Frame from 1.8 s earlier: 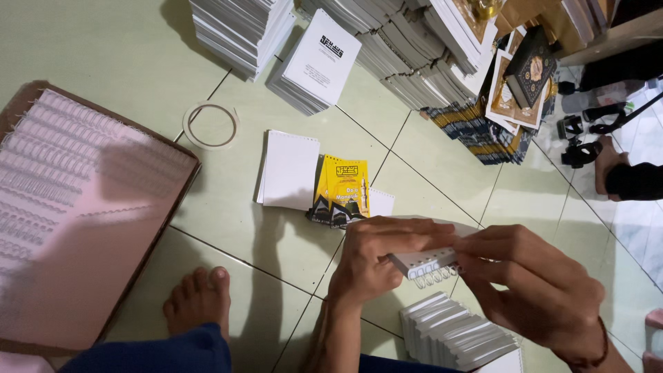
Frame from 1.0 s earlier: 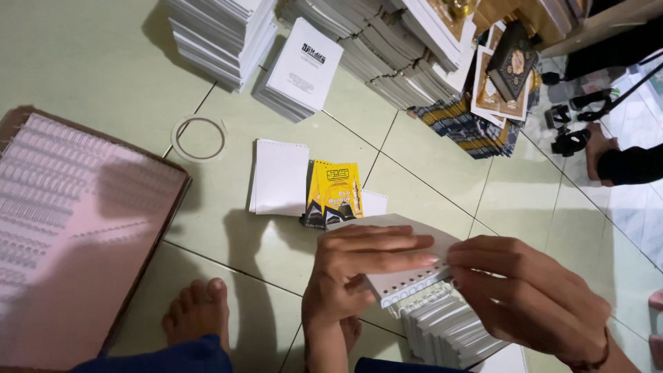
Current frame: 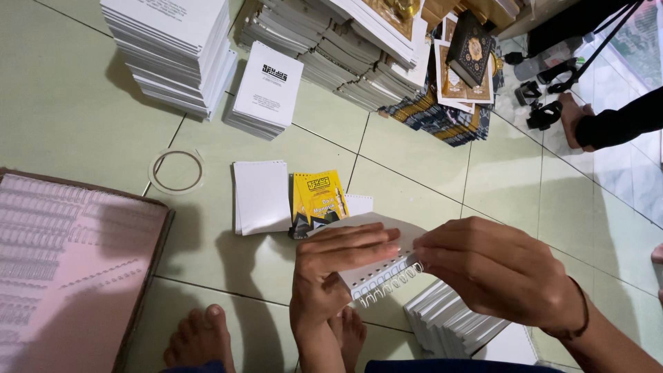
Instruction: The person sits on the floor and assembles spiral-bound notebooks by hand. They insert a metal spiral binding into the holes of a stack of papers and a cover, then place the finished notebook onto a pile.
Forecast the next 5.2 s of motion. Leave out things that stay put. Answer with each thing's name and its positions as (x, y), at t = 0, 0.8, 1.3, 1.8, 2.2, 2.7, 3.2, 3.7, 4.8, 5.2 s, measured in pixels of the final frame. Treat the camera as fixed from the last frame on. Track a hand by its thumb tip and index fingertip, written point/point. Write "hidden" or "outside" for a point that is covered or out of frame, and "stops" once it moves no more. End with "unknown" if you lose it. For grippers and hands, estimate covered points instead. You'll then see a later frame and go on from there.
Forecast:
white spiral-bound notebook: (381, 254) (375, 251) (372, 251) (372, 248) (366, 249) (366, 250) (372, 254) (377, 258) (379, 263) (383, 266)
left hand: (355, 267)/(394, 246) (369, 263)/(397, 245) (340, 286)/(395, 244) (358, 257)/(394, 243) (355, 259)/(381, 242) (342, 276)/(383, 246) (354, 275)/(390, 248) (369, 274)/(398, 254) (364, 288)/(396, 261) (374, 287)/(406, 264)
right hand: (418, 269)/(419, 252) (412, 268)/(413, 255) (415, 256)/(421, 250) (416, 252)/(421, 249) (414, 249)/(416, 241) (422, 247)/(422, 247) (429, 253)/(438, 254) (419, 276)/(427, 264) (416, 312)/(420, 271) (415, 290)/(419, 286)

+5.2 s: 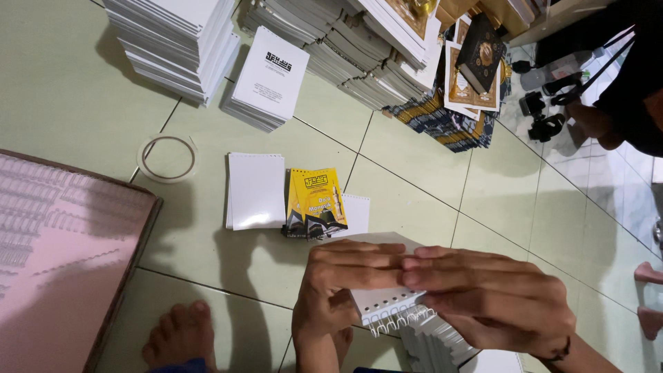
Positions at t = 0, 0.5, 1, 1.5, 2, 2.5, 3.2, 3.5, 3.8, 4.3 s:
white spiral-bound notebook: (387, 282) (393, 282) (385, 267) (387, 240) (401, 245) (404, 252) (415, 250) (420, 246) (430, 277) (403, 269)
left hand: (376, 302)/(412, 280) (381, 295)/(418, 278) (379, 279)/(395, 281) (381, 247)/(383, 227) (353, 245)/(354, 227) (349, 239)/(340, 221) (363, 233)/(357, 222) (372, 244)/(363, 229) (397, 265)/(384, 245) (397, 218)/(364, 212)
right hand: (422, 312)/(426, 307) (413, 328)/(427, 298) (409, 309)/(406, 300) (410, 278)/(418, 189) (418, 239)/(414, 238) (421, 245)/(430, 249) (433, 246)/(436, 242) (431, 247)/(438, 246) (402, 251)/(419, 258) (413, 230)/(410, 235)

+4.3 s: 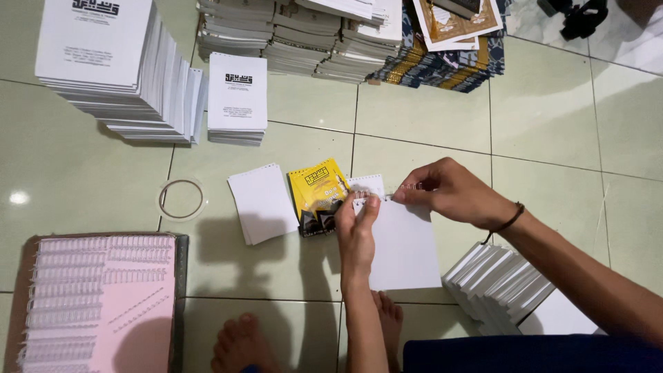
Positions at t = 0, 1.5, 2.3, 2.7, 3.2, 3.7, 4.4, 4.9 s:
white spiral-bound notebook: (396, 241) (591, 326) (586, 328) (586, 328) hidden hidden hidden hidden
left hand: (376, 192)/(356, 193) (551, 353)/(552, 304) (550, 340)/(547, 288) (368, 193)/(367, 190) (272, 195)/(277, 196) (265, 198)/(272, 198) (254, 200)/(263, 198) (254, 199)/(263, 198)
right hand: (398, 198)/(399, 204) (627, 324)/(631, 314) (579, 310)/(596, 247) (434, 201)/(419, 158) (232, 132)/(210, 105) (237, 140)/(205, 121) (239, 139)/(216, 124) (238, 141)/(225, 123)

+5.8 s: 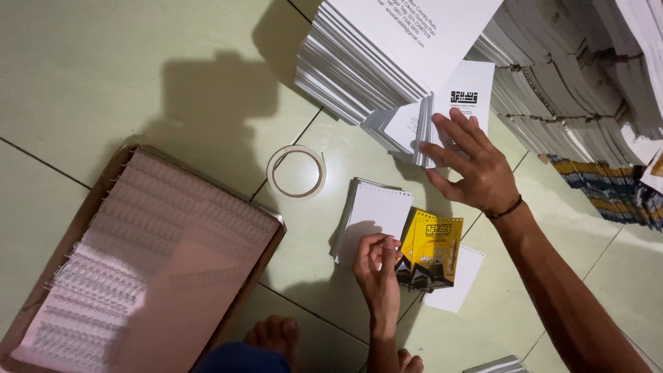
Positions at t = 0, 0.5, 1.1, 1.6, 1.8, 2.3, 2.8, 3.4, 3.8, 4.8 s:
bundle of punched white pages with black logo: (460, 109) (465, 106) (464, 108) (465, 107) (465, 107) (464, 113) (464, 113) (467, 112) (469, 111) (490, 105)
left hand: (389, 241)/(392, 240) (389, 240)/(390, 239) (393, 241)/(395, 241) (396, 242)/(397, 241) (405, 236)/(401, 235) (430, 159)/(410, 154) (432, 152)/(409, 153) (424, 152)/(405, 159) stops
right hand: (425, 166)/(423, 147) (483, 134)/(484, 110) (437, 171)/(449, 154) (427, 162)/(432, 157) (427, 163)/(424, 152) (430, 163)/(454, 120) (426, 164)/(457, 125) (434, 164)/(460, 127) (475, 137)/(506, 114) (508, 124)/(514, 124)

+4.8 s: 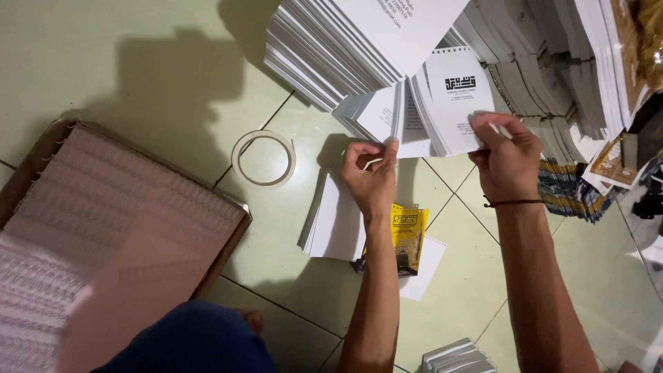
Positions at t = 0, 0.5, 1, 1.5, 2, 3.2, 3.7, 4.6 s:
bundle of punched white pages with black logo: (460, 99) (444, 108) (437, 109) (438, 104) (441, 102) (451, 95) (444, 98) (444, 97)
right hand: (476, 117)/(481, 118) (428, 164)/(456, 123) (425, 157)/(445, 137) (446, 153)/(427, 135) (415, 157)/(413, 143) (460, 146)/(438, 133) (423, 155)/(418, 134) (449, 148)/(411, 143)

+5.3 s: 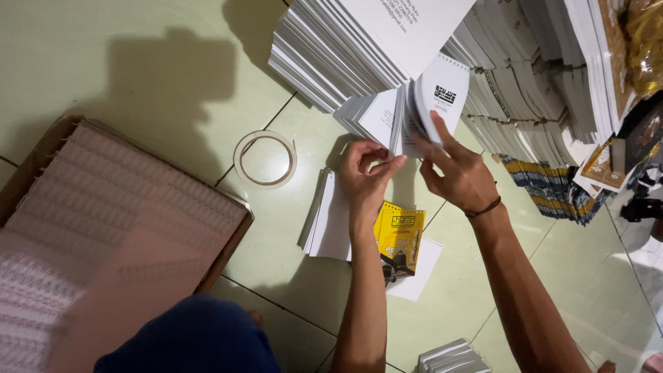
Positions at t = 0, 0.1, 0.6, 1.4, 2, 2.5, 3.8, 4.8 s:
left hand: (405, 157)/(379, 148) (397, 155)/(378, 147) (397, 153)/(378, 148) (395, 152)/(380, 148) (385, 146)/(379, 144) (402, 154)/(392, 148) (407, 159)/(397, 140) (401, 152)/(398, 142)

